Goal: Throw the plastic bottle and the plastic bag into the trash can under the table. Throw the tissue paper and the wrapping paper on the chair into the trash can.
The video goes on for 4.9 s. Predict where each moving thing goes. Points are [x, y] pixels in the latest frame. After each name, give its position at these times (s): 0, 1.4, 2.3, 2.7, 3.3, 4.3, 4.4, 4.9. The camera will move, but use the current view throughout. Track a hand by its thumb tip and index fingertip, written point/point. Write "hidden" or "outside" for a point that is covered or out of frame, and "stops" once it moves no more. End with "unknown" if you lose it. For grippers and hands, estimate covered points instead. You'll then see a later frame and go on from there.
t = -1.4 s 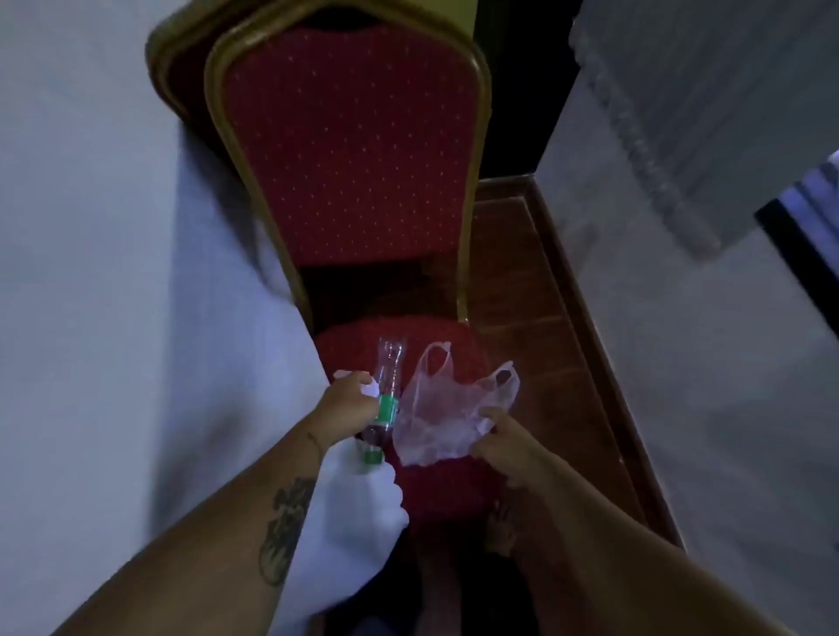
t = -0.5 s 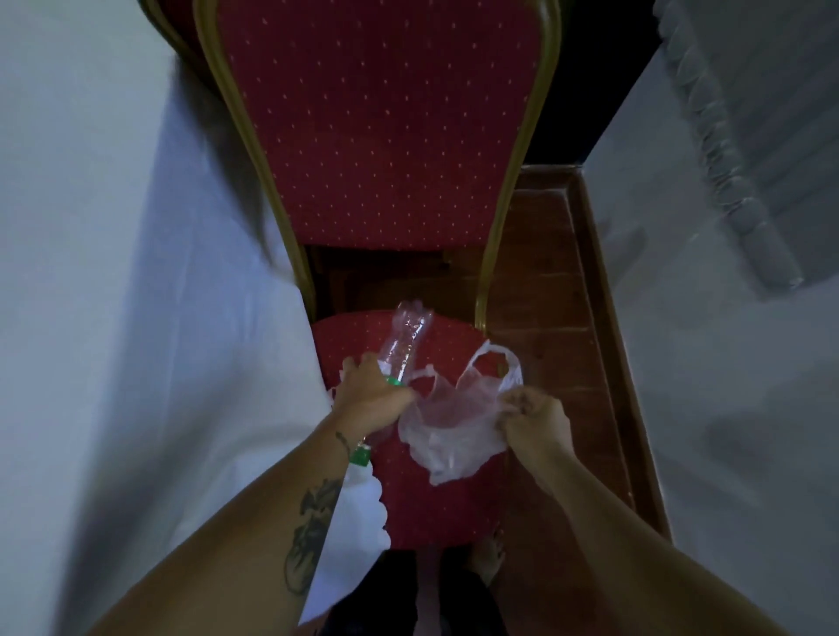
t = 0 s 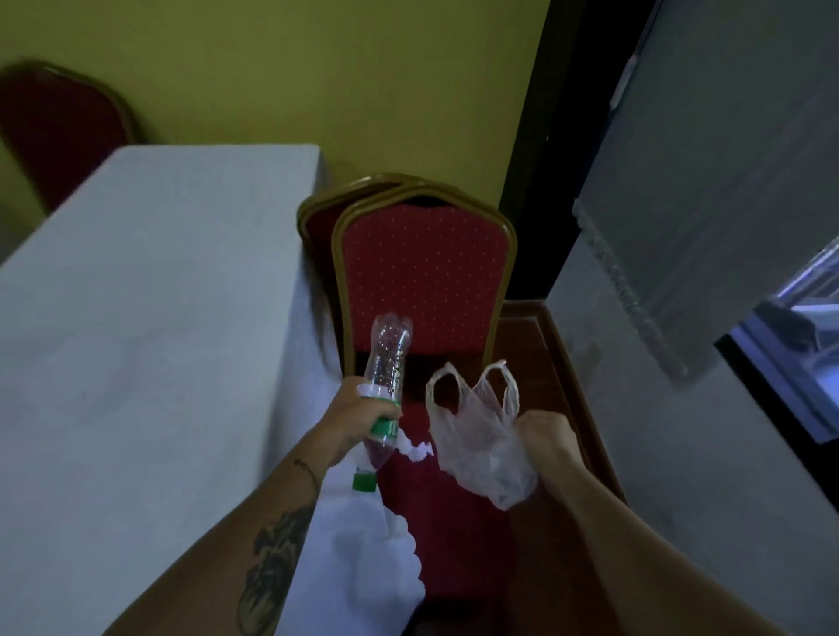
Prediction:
clear plastic bottle with green label: [381, 397] outside outside outside hidden hidden hidden hidden
translucent plastic bag: [481, 443] outside outside outside outside outside hidden hidden
left hand: [398, 417]/[392, 412] outside outside outside outside outside [516, 613]/[522, 604] [619, 361]/[622, 357]
right hand: [522, 424]/[517, 430] outside outside outside outside outside outside/[667, 627] [749, 405]/[733, 382]

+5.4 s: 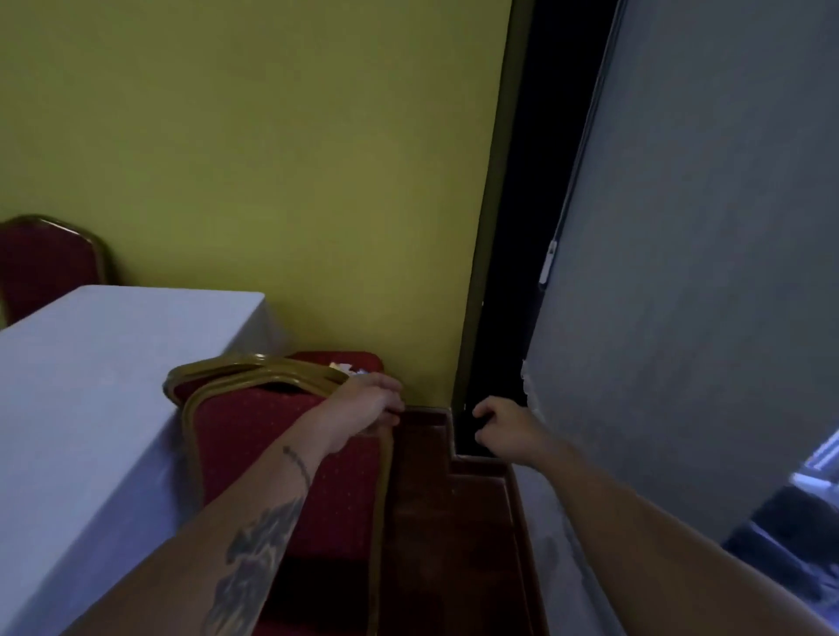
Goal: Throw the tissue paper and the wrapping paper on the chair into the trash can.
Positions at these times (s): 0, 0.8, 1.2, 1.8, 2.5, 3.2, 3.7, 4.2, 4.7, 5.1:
yellow wrapper with white tissue: hidden [329, 373] [329, 373] [330, 372] [323, 385] [291, 290] [113, 343] outside hidden hidden
white tissue with blue wrapper: hidden [356, 373] [356, 373] [351, 377] [346, 381] [327, 306] [169, 313] outside outside hidden
left hand: [399, 403]/[405, 392] [346, 320]/[352, 317] [334, 338]/[325, 343] [342, 363]/[310, 371] [330, 382]/[330, 382] [298, 293]/[290, 291] [121, 337]/[94, 339] outside unknown
right hand: [480, 436]/[472, 420] [417, 344]/[413, 339] [375, 352]/[381, 343] [347, 379]/[357, 368] [358, 382]/[353, 372] [330, 288]/[337, 297] [196, 310]/[184, 277] [51, 530]/outside unknown

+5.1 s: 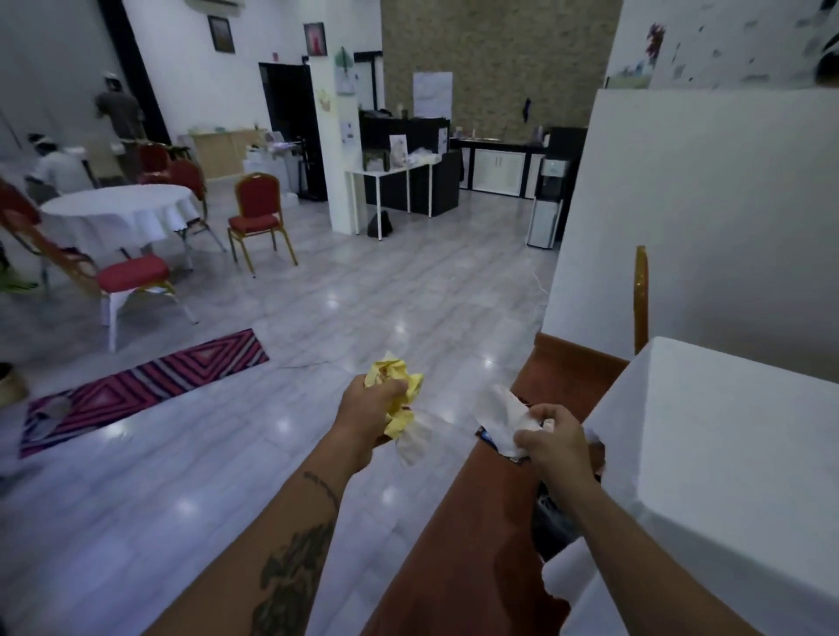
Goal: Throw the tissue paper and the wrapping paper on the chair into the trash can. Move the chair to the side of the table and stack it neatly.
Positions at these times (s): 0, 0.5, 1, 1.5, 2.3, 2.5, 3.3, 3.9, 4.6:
yellow wrapper with white tissue: [396, 397] [432, 351] [548, 341] [571, 406] [595, 460] hidden hidden hidden hidden
white tissue with blue wrapper: [506, 424] [498, 393] [581, 427] [577, 492] [571, 503] [571, 503] [571, 503] [571, 503] hidden
left hand: [405, 382]/[398, 381] [432, 348]/[434, 347] [547, 339]/[546, 340] [571, 408]/[570, 406] [590, 451]/[583, 464] [591, 442]/[593, 445] [606, 380]/[614, 384] [625, 370]/[633, 377] [728, 337]/[743, 339]
right hand: [516, 441]/[524, 417] [516, 389]/[517, 371] [602, 396]/[602, 397] [595, 452]/[601, 458] [600, 474]/[617, 484] [597, 472]/[603, 475] [614, 418]/[620, 416] [645, 447]/[656, 440] [774, 403]/[798, 399]

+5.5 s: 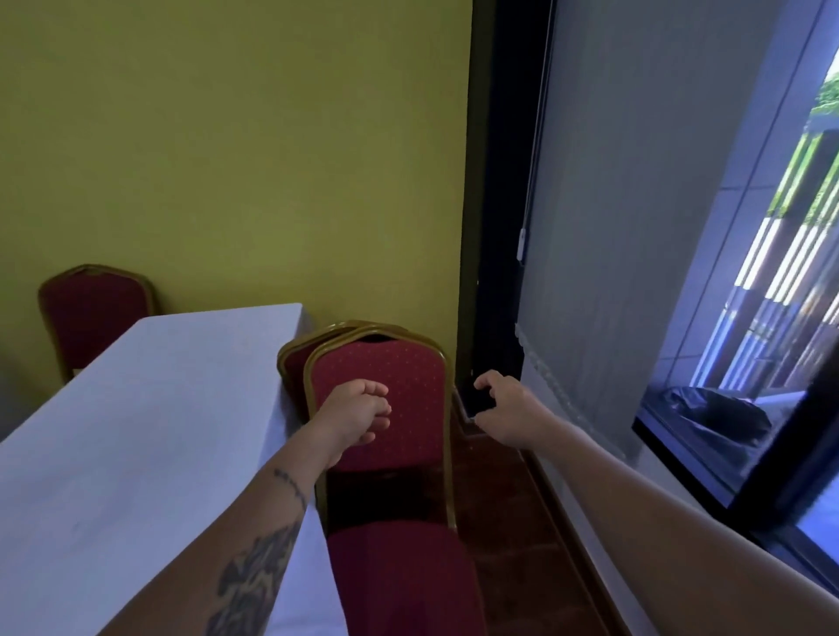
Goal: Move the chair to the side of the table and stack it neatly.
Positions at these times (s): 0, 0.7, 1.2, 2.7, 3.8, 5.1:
red chair with gold frame: [391, 466] [391, 466] [395, 441] [496, 440] [506, 450] [435, 519]
left hand: [382, 402]/[389, 394] [411, 335]/[415, 331] [416, 325]/[395, 341] [568, 383]/[520, 361] [587, 409]/[525, 393] [485, 539]/[448, 498]
right hand: [478, 417]/[474, 382] [465, 347]/[460, 333] [444, 358]/[438, 351] [575, 431]/[583, 431] [523, 361]/[517, 352] [449, 453]/[431, 429]

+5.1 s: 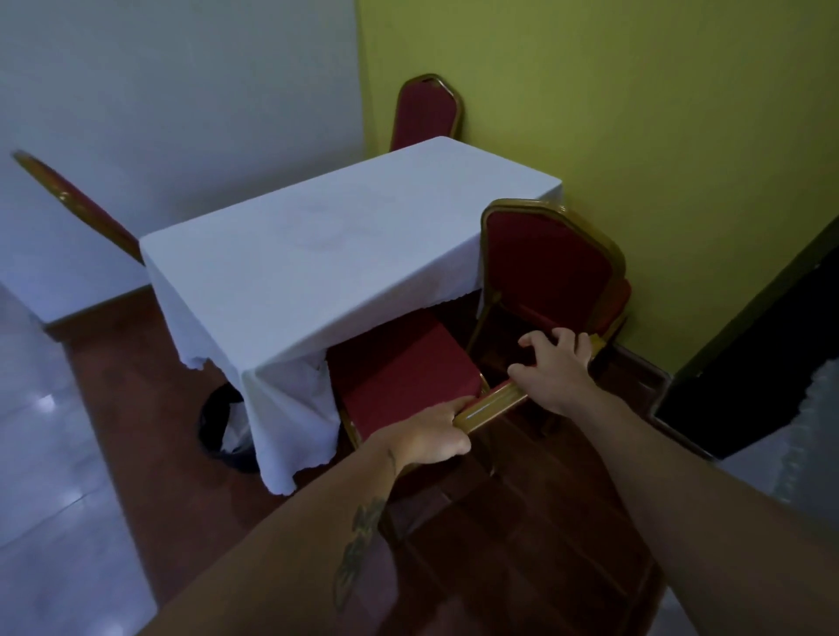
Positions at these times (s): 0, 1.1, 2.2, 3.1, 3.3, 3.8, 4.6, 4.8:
red chair with gold frame: [452, 400] [445, 381] [461, 338] stops
red chair with gold frame: [551, 288] [551, 288] [563, 258] [648, 309] [662, 316] [648, 318] [635, 321] [628, 311]
left hand: [465, 449]/[479, 400] [453, 357]/[449, 340] [544, 217]/[545, 219] [664, 285]/[651, 284] [684, 306]/[677, 301] [623, 308]/[623, 311] [679, 351]/[664, 343] [680, 345]/[659, 338]
right hand: [512, 368]/[522, 340] [496, 317]/[491, 286] [597, 253]/[595, 244] [750, 310]/[727, 306] [780, 326]/[757, 318] [754, 317]/[780, 322] [744, 310]/[744, 314] [732, 298]/[731, 301]

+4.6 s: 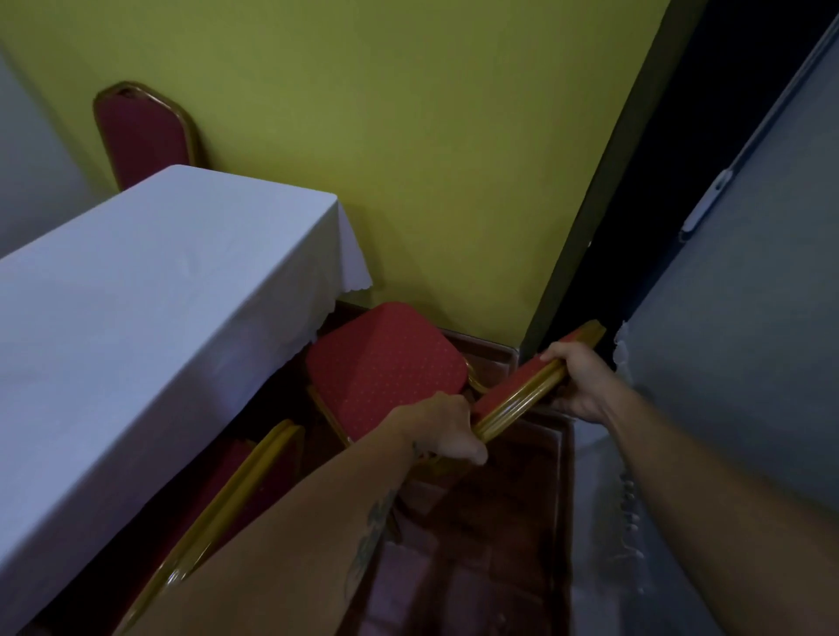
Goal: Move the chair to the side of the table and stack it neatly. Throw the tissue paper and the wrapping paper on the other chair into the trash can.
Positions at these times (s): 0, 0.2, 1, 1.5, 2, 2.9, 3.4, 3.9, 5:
red chair with gold frame: [439, 393] [429, 382] [398, 344] [380, 337] [360, 321] [364, 355] [349, 418] hidden hidden
left hand: [483, 458]/[467, 442] [483, 446]/[462, 429] [434, 383]/[426, 368] [426, 374]/[414, 356] [393, 359]/[394, 346] [293, 394]/[295, 377] outside unknown
right hand: [537, 361]/[540, 357] [523, 345]/[523, 346] [448, 296]/[446, 290] [434, 288]/[436, 282] [406, 273]/[413, 270] [383, 283]/[406, 255] [2, 528]/[17, 450] outside outside

